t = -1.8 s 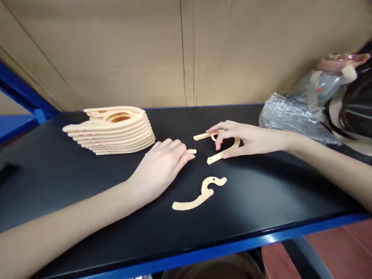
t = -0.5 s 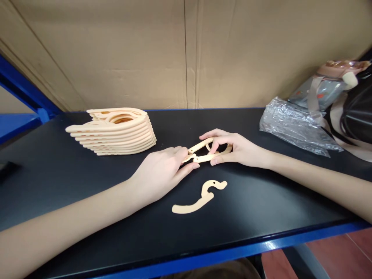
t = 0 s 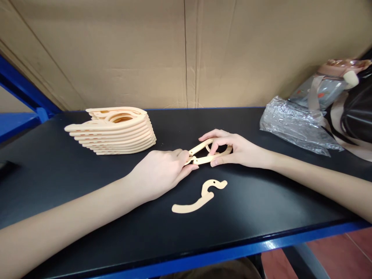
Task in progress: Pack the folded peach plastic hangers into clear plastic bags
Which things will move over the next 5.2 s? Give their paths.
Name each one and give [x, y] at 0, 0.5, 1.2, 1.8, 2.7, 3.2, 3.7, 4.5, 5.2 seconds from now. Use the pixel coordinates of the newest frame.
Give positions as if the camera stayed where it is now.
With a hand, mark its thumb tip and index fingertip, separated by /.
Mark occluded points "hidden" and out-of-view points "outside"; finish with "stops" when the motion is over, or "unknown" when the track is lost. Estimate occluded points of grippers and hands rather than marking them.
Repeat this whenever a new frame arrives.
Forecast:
peach folding plastic hanger: [214, 150] [213, 150] [213, 150] [212, 150] [224, 145] [225, 146] [224, 147] [202, 149] [199, 145]
curved peach hanger arm piece: [188, 160] [188, 162] [187, 165] [187, 165] [191, 169] [191, 148] [209, 153] hidden hidden
left hand: [193, 165]/[178, 169] [193, 166]/[178, 169] [194, 165]/[182, 167] [195, 166]/[183, 167] [188, 158]/[189, 160] [197, 166]/[195, 156] [199, 168]/[193, 166] [193, 157]/[191, 150] [195, 162]/[197, 154]
right hand: [213, 167]/[214, 161] [212, 167]/[213, 163] [211, 166]/[211, 162] [211, 165]/[211, 160] [221, 133]/[211, 132] [220, 131]/[215, 132] [218, 132]/[215, 133] [216, 146]/[203, 144] [212, 153]/[206, 152]

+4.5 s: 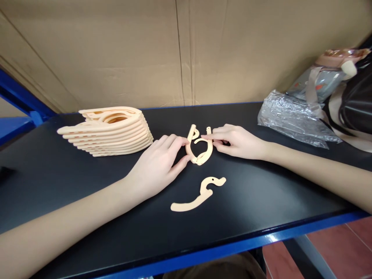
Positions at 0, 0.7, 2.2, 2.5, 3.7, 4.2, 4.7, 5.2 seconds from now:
peach folding plastic hanger: [200, 147] [196, 143] [184, 146] [184, 146] [182, 145] [184, 143] [182, 146] [189, 146]
curved peach hanger arm piece: [201, 197] [201, 197] [201, 197] [196, 194] [215, 141] [217, 139] [215, 143] [215, 140]
left hand: [190, 155]/[188, 149] [192, 161]/[194, 153] [190, 156]/[191, 141] [185, 155]/[188, 141] [196, 167]/[195, 147] [189, 157]/[190, 154] [193, 165]/[191, 147] [188, 158]/[189, 157]
right hand: [214, 143]/[200, 142] [210, 151]/[203, 150] [214, 196]/[202, 173] [209, 186]/[201, 188] [207, 147]/[207, 142] [213, 145]/[217, 143] [214, 145]/[214, 150] [211, 143]/[211, 147]

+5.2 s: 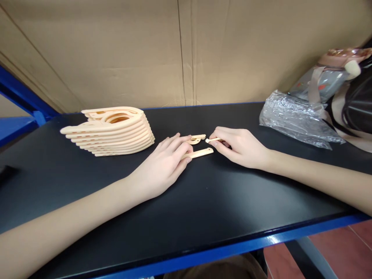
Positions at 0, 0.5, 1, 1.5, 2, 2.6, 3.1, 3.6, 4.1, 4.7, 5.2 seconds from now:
peach folding plastic hanger: [191, 146] [189, 143] [190, 144] [192, 144] [192, 144] [196, 146] [195, 148] [194, 152] [197, 156] [196, 154] [196, 152]
curved peach hanger arm piece: [216, 140] [217, 140] [217, 144] [216, 145] [215, 145] [214, 151] [219, 152] [220, 156] [210, 160] hidden hidden
left hand: [190, 158]/[191, 158] [186, 155]/[186, 157] [189, 154]/[185, 157] [191, 154]/[190, 155] [192, 154]/[190, 156] [191, 154]/[192, 156] [192, 158]/[191, 160] [198, 167]/[199, 167] [202, 177]/[201, 170] [194, 151]/[191, 147] [193, 151]/[190, 141]
right hand: [212, 143]/[213, 147] [213, 142]/[214, 147] [212, 152]/[213, 152] [207, 153]/[215, 153] [206, 152]/[213, 152] [208, 155]/[215, 155] [206, 160]/[213, 154] [204, 175]/[215, 152] [206, 184]/[213, 165] [209, 183]/[209, 171] [210, 174]/[197, 165]

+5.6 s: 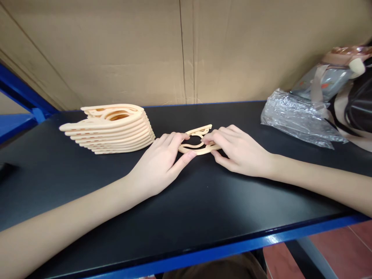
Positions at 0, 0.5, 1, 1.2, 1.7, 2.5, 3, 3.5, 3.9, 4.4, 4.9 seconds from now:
peach folding plastic hanger: [196, 143] [201, 142] [206, 141] [206, 142] [203, 145] [202, 153] [205, 152] [208, 159] [205, 151] [107, 99] [105, 110]
left hand: [195, 152]/[189, 142] [199, 159]/[193, 145] [198, 163]/[201, 150] [193, 156]/[195, 148] [192, 157]/[194, 151] [199, 170]/[199, 142] [199, 169]/[199, 140] [203, 178]/[202, 144] [192, 163]/[198, 131] [94, 114]/[100, 88] [88, 120]/[98, 98]
right hand: [214, 150]/[205, 145] [217, 136]/[212, 128] [204, 162]/[203, 132] [208, 157]/[202, 134] [211, 160]/[203, 134] [210, 148]/[210, 150] [210, 144]/[211, 151] [211, 146]/[208, 158] [223, 124]/[213, 147] [212, 132]/[205, 144] [210, 137]/[205, 147]

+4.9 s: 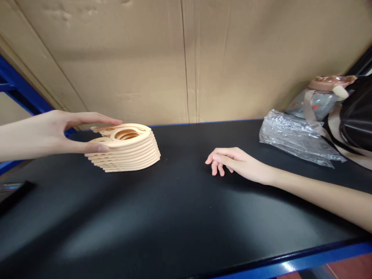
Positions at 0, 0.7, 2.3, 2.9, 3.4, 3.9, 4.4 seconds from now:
clear plastic bag: [295, 138] [295, 138] [296, 140] [278, 140] [224, 173] [234, 198] [252, 221]
left hand: [109, 144]/[116, 123] [115, 143]/[121, 124] [194, 212]/[206, 182] [193, 208]/[204, 178] [194, 202]/[202, 180] [189, 187]/[194, 175] [193, 217]/[215, 202]
right hand: [213, 158]/[208, 166] [212, 160]/[209, 169] [275, 138]/[271, 133] [253, 123]/[249, 124] [225, 155]/[214, 157] [223, 171]/[219, 168] [220, 174]/[211, 166]

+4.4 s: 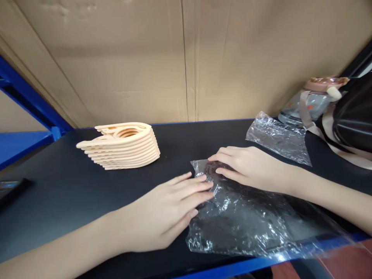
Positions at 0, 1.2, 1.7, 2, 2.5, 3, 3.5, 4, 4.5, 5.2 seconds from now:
clear plastic bag: [250, 213] [259, 216] [221, 177] [222, 180] [225, 182] [223, 183] [223, 192] stops
left hand: [193, 212]/[214, 198] [205, 236]/[227, 209] [197, 210]/[190, 162] [192, 189]/[193, 165] [197, 231]/[192, 162] [197, 205]/[193, 161] [198, 206]/[196, 159] [197, 200]/[197, 156] [200, 200]/[199, 158] [200, 199]/[198, 158]
right hand: [219, 170]/[210, 164] [213, 154]/[209, 152] [236, 155]/[241, 160] [236, 159]/[252, 160] [232, 164]/[227, 158] [236, 193]/[214, 160] [222, 198]/[200, 172] [222, 213]/[198, 173] [223, 214]/[198, 176] [223, 214]/[198, 177]

